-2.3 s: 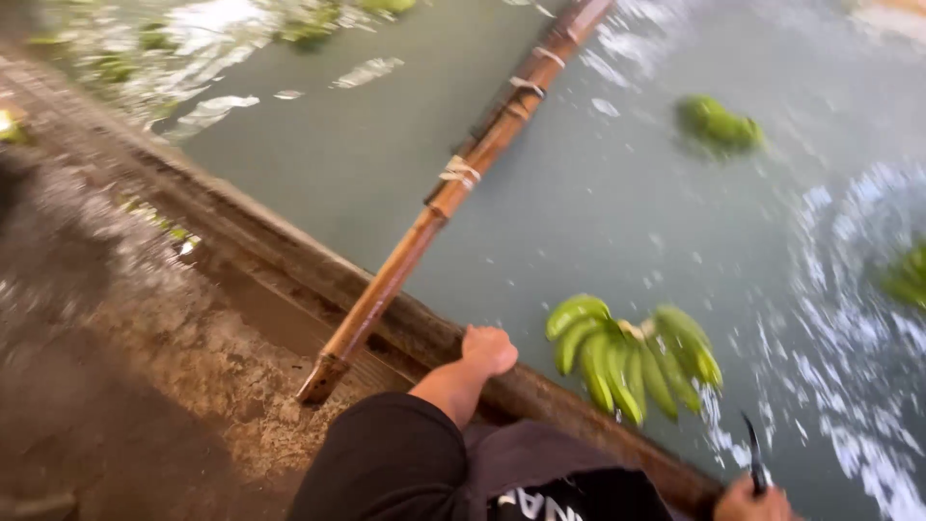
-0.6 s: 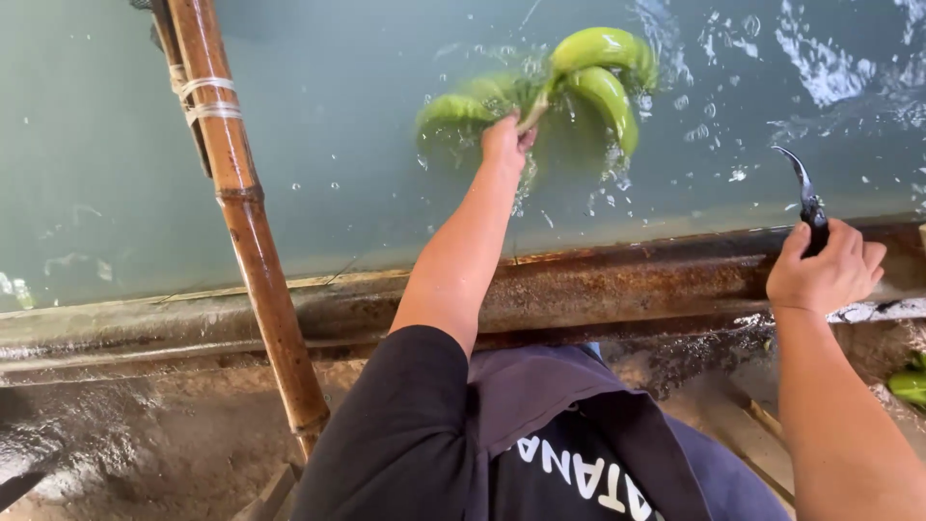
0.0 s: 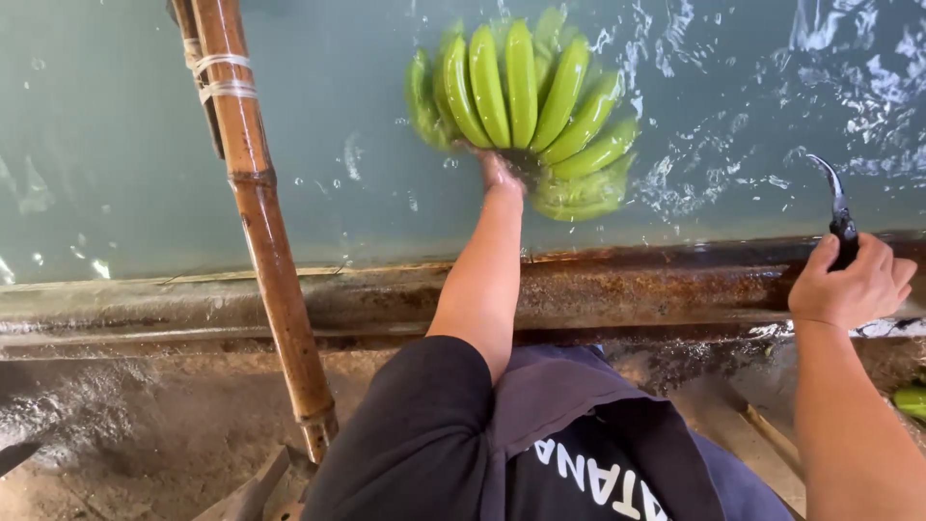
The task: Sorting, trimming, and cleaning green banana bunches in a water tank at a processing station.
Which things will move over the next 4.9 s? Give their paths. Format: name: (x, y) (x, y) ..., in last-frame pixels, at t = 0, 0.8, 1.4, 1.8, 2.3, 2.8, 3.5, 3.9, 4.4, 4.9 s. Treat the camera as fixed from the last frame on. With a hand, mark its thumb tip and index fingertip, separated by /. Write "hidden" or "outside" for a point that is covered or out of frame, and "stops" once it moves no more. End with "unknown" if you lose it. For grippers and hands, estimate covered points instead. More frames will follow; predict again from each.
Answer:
curved black knife: (841, 214) (848, 219) (826, 218) (836, 214) (824, 218) outside (777, 86) (724, 133) (663, 146) (567, 123)
large green banana bunch: (524, 116) (530, 75) (550, 97) (556, 121) (530, 108) (499, 75) (494, 88) (463, 97) (452, 89) (476, 107)
left hand: (460, 138)/(503, 124) (449, 84)/(476, 63) (570, 105)/(562, 84) (571, 166)/(551, 153) (515, 128)/(524, 131) (505, 122)/(514, 119) (507, 121)/(512, 119) (478, 137)/(488, 133) (478, 152)/(439, 110) (503, 153)/(484, 153)
right hand: (837, 261)/(848, 254) (837, 265)/(849, 258) (817, 263)/(833, 255) (825, 261)/(840, 255) (814, 248)/(837, 245) (570, 1)/outside (726, 101)/(733, 99) (705, 141)/(704, 152) (654, 162)/(657, 160) (575, 155)/(578, 124)

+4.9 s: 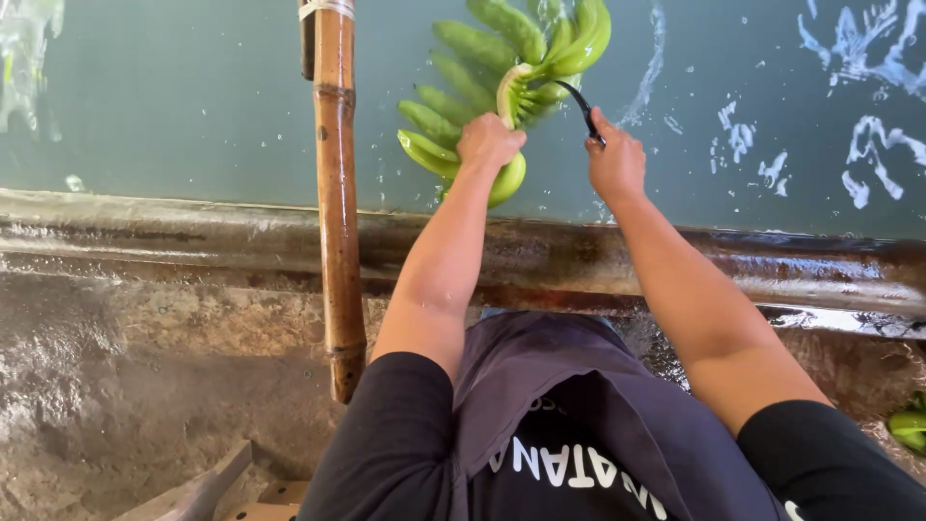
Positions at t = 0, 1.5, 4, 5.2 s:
curved black knife: (584, 110) (705, 135) hidden (711, 220)
large green banana bunch: (495, 90) (87, 131) stops
left hand: (518, 139)/(500, 138) (504, 255)/(495, 224) (491, 269)/(491, 269) outside
right hand: (590, 143)/(595, 112) (675, 130)/(679, 139) (744, 356)/(756, 363) (718, 229)/(723, 231)

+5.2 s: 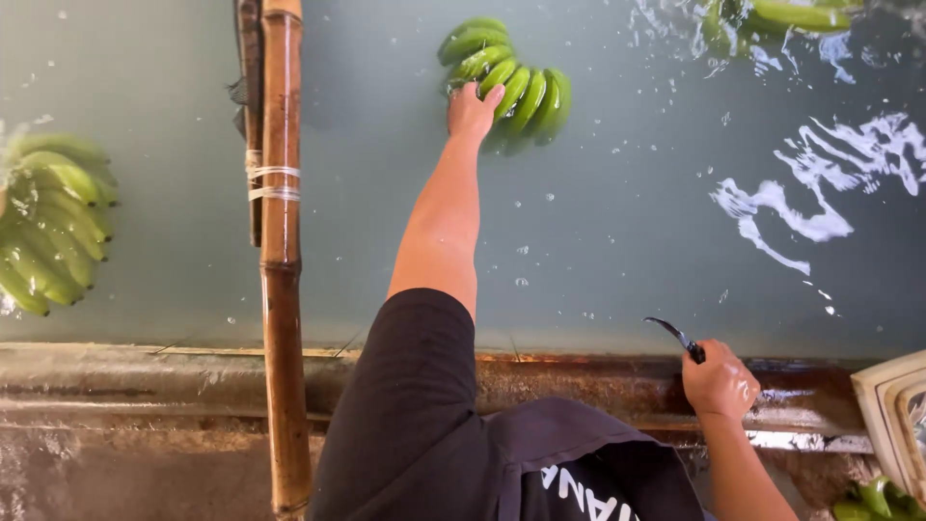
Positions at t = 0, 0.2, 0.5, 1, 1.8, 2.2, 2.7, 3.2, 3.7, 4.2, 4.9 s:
curved black knife: (684, 340) (684, 336) (682, 324) (680, 340) (687, 337) (683, 333) (678, 336) (675, 359) (636, 288) (679, 131) (649, 177)
small green banana bunch: (506, 80) (505, 91) (489, 132) (465, 194) (390, 283) (394, 299) (406, 285) (355, 286) (214, 374) stops
wide green banana bunch: (774, 22) (774, 22) (774, 22) (774, 22) (774, 22) (774, 22) (774, 22) (774, 22) (774, 22) (717, 97) (696, 135)
left hand: (496, 90)/(471, 85) (494, 127)/(475, 115) (492, 173)/(492, 183) (476, 204)/(472, 209) (419, 257)/(412, 259) (427, 258)/(422, 260) (431, 249)/(426, 249) (352, 276)/(358, 275) (457, 365)/(440, 334) (457, 381)/(452, 363) (461, 379)/(458, 365)
right hand: (692, 349)/(697, 351) (694, 344)/(699, 351) (686, 342)/(698, 343) (688, 354)/(697, 353) (693, 353)/(705, 353) (687, 349)/(698, 350) (685, 355)/(699, 359) (686, 375)/(693, 376) (643, 306)/(648, 302) (654, 133)/(677, 114) (623, 179)/(634, 161)

